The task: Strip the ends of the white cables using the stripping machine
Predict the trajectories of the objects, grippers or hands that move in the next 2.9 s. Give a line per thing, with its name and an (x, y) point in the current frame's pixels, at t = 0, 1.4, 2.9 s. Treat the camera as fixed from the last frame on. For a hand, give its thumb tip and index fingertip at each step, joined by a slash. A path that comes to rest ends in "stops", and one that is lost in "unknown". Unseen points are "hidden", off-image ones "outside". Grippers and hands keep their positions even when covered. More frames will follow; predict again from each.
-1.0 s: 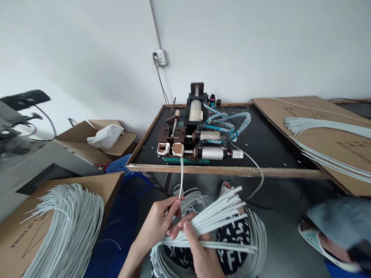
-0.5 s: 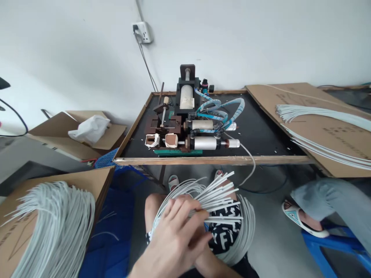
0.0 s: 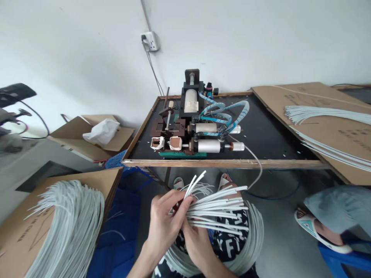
bundle of white cables: (203, 215) hidden (202, 207)
single white cable: (189, 190) (164, 166) (161, 165)
left hand: (189, 198)/(193, 200) (166, 169)/(172, 172) (164, 163)/(168, 163)

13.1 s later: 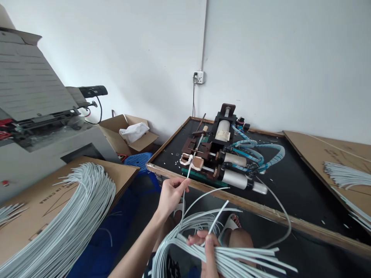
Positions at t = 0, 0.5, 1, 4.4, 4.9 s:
bundle of white cables: (206, 253) (208, 254) (216, 263) hidden hidden
single white cable: (187, 182) (186, 179) (224, 210) hidden hidden
single white cable: (217, 218) (216, 217) (211, 221) (187, 171) (187, 170)
left hand: (191, 178)/(187, 192) (190, 177)/(190, 180) (205, 213)/(212, 214) (194, 164)/(192, 172) (193, 164)/(191, 173)
right hand: (211, 233)/(197, 234) (209, 233)/(196, 234) (208, 240)/(194, 243) unknown

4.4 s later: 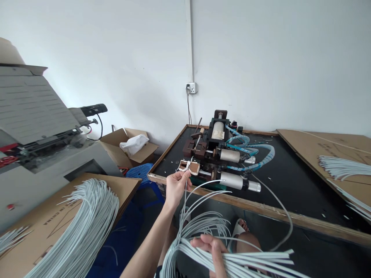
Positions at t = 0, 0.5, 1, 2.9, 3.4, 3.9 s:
bundle of white cables: hidden hidden (217, 269) (214, 267) outside outside
single white cable: (187, 178) (187, 177) (194, 194) hidden hidden hidden
left hand: (192, 170)/(191, 178) (191, 170)/(190, 180) (193, 195)/(196, 203) (200, 247)/(203, 220) (189, 227)/(191, 211) (185, 268)/(195, 230)

